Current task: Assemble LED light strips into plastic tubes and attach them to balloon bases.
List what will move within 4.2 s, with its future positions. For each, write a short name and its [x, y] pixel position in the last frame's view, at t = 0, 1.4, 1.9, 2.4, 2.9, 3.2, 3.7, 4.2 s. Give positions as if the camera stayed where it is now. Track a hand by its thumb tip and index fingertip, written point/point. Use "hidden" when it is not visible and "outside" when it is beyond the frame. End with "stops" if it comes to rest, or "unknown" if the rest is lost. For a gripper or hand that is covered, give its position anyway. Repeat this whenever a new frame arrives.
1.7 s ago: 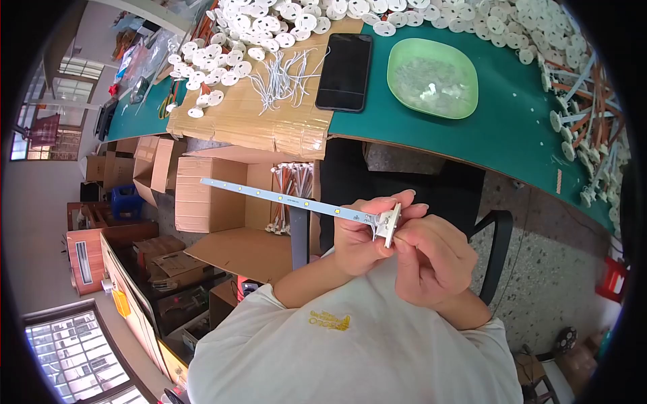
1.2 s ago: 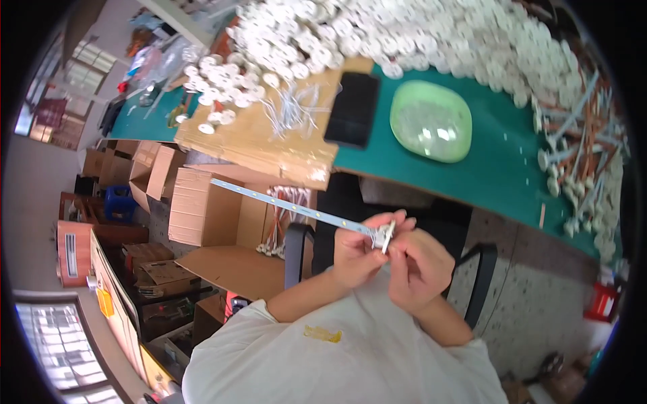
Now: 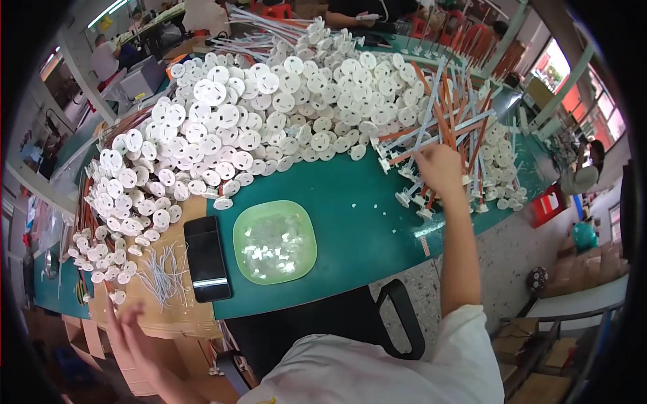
LED strip with white round base: [437, 140] [271, 316] [250, 324] [179, 315] [130, 295] [129, 289] [161, 371] outside
left hand: [119, 326]/[118, 298] [321, 391]/[327, 366] [306, 397]/[311, 367] [276, 379]/[268, 343] [196, 313]/[178, 289] [198, 308]/[182, 285] [234, 371]/[194, 341] outside/[285, 397]
right hand: [414, 155]/[421, 160] [331, 391]/[328, 396] [323, 391]/[319, 397] [286, 353]/[280, 355] [256, 225]/[254, 219] [257, 225]/[258, 220] [292, 355]/[295, 356] outside/[313, 403]

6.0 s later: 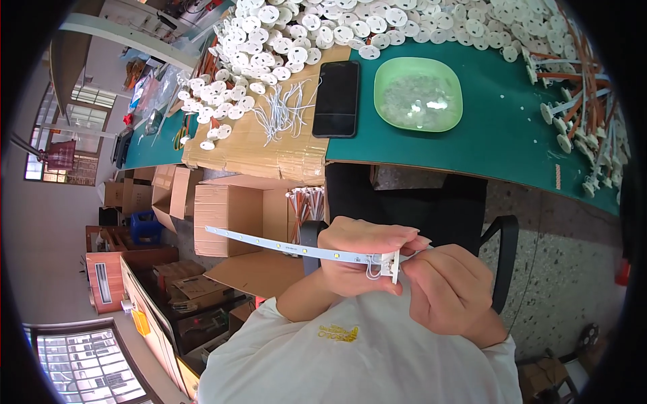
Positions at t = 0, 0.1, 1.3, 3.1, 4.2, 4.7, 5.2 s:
LED strip with white round base: [301, 249] [296, 259] [185, 59] hidden hidden hidden hidden
LED strip with white round base: hidden hidden hidden [387, 125] [317, 123] [262, 124] [257, 119]
left hand: [397, 302]/[405, 243] [398, 305]/[405, 243] [243, 105]/[237, 105] [406, 290]/[430, 260] [366, 252]/[386, 210] [349, 158]/[346, 121] [347, 161]/[338, 127]
right hand: [417, 267]/[418, 265] [415, 271]/[414, 263] [421, 166]/[418, 156] [415, 271]/[424, 257] [384, 228]/[368, 223] [433, 101]/[420, 92] [441, 96]/[433, 87]

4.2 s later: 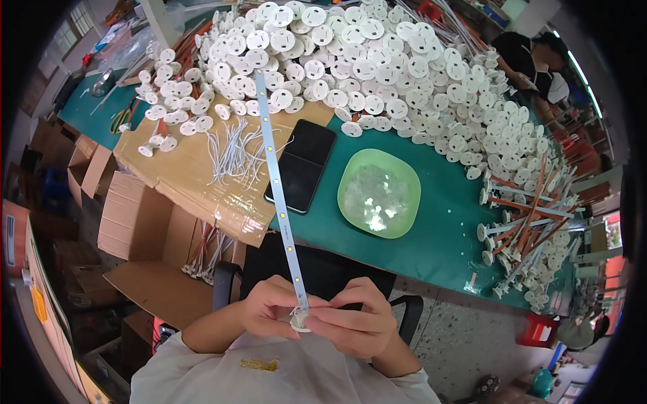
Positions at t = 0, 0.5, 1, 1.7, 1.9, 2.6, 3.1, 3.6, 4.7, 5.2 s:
LED strip with white round base: [278, 197] [218, 170] [214, 161] [200, 183] [197, 181] [248, 230] [253, 306] [275, 266] [229, 280] [228, 308]
left hand: [300, 334]/[323, 302] [301, 246]/[307, 203] [295, 243]/[296, 206] [290, 268]/[290, 230] [297, 276]/[299, 243] [310, 348]/[351, 293] [293, 378]/[339, 334] [323, 391]/[359, 364] [303, 383]/[338, 352] [315, 372]/[340, 336]
right hand: [322, 319]/[312, 319] [391, 206]/[385, 196] [397, 196]/[394, 186] [405, 203]/[404, 196] [404, 201]/[408, 198] [335, 317]/[337, 318] [331, 351]/[333, 353] [319, 363]/[318, 361] [311, 352]/[313, 352] [339, 355]/[345, 361]

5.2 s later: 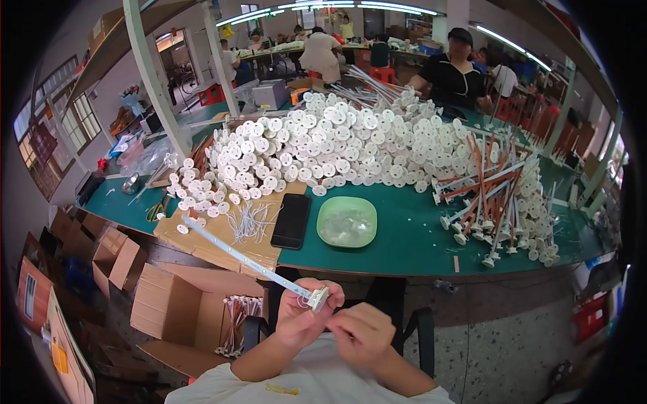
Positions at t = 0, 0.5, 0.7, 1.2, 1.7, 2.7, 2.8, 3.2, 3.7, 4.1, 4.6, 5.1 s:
LED strip with white round base: [248, 263] [283, 293] [286, 293] [269, 297] [272, 291] [204, 177] [201, 171] [192, 152] hidden hidden hidden hidden
LED strip with white round base: hidden hidden hidden hidden hidden hidden hidden hidden hidden hidden [494, 181] [375, 242]
left hand: [310, 320]/[320, 285] [332, 325]/[339, 281] [331, 328]/[340, 285] [343, 332]/[346, 292] [332, 329]/[339, 295] [164, 219]/[160, 194] [159, 215]/[157, 191] [188, 177]/[181, 178] [206, 160]/[200, 167] [281, 234]/[285, 245] [308, 259]/[311, 265] [338, 312]/[358, 297]
right hand: [334, 322]/[337, 320] [353, 315]/[358, 314] [356, 316]/[358, 314] [357, 316]/[357, 315] [345, 321]/[349, 316] [401, 248]/[401, 246] [402, 251]/[401, 248] [408, 249]/[410, 247] [408, 249]/[411, 249] [416, 240]/[418, 238] [469, 219]/[464, 224] [361, 301]/[373, 280]

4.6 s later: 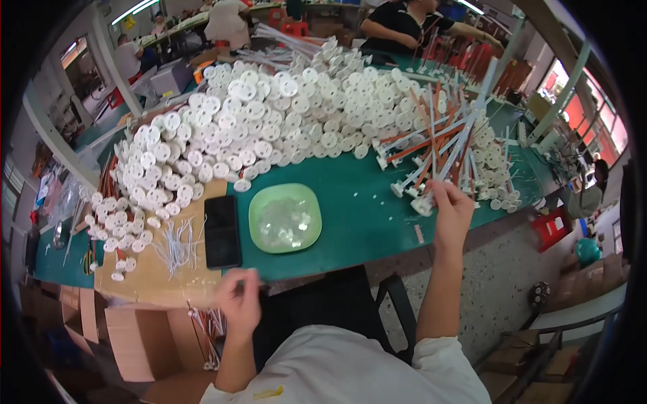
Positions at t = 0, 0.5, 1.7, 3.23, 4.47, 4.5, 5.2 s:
LED strip with white round base: [460, 141] [332, 245] [228, 246] [188, 232] [194, 305] [195, 306] [226, 334]
left hand: [256, 273]/[262, 278] [312, 335]/[328, 310] [275, 338]/[278, 302] [268, 266]/[259, 240] [259, 350]/[260, 304] [261, 352]/[260, 305] [280, 343]/[268, 315]
right hand: [434, 187]/[428, 192] [335, 318]/[342, 296] [286, 318]/[272, 317] [306, 206]/[307, 199] [293, 329]/[293, 319] [294, 330]/[293, 322] [304, 324]/[305, 323]

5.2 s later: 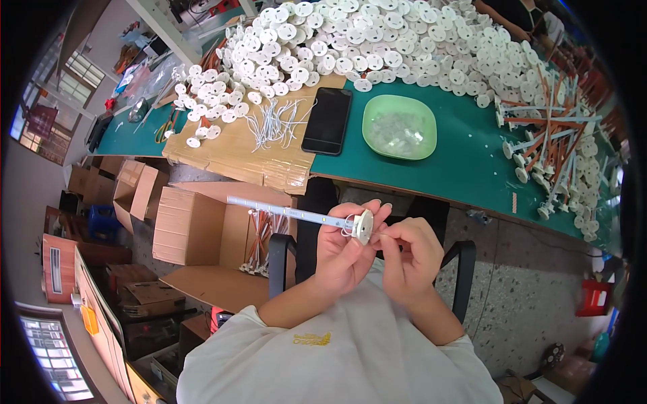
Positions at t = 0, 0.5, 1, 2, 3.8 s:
LED strip with white round base: [298, 214] [294, 217] [294, 212] [178, 142] hidden
left hand: [355, 244]/[356, 208] [356, 248]/[356, 213] [358, 249]/[360, 220] [272, 167]/[235, 134] [395, 274]/[413, 260]
right hand: [386, 235]/[390, 233] [381, 240]/[383, 237] [373, 245]/[373, 244] [386, 198]/[402, 183] [411, 228]/[412, 220]

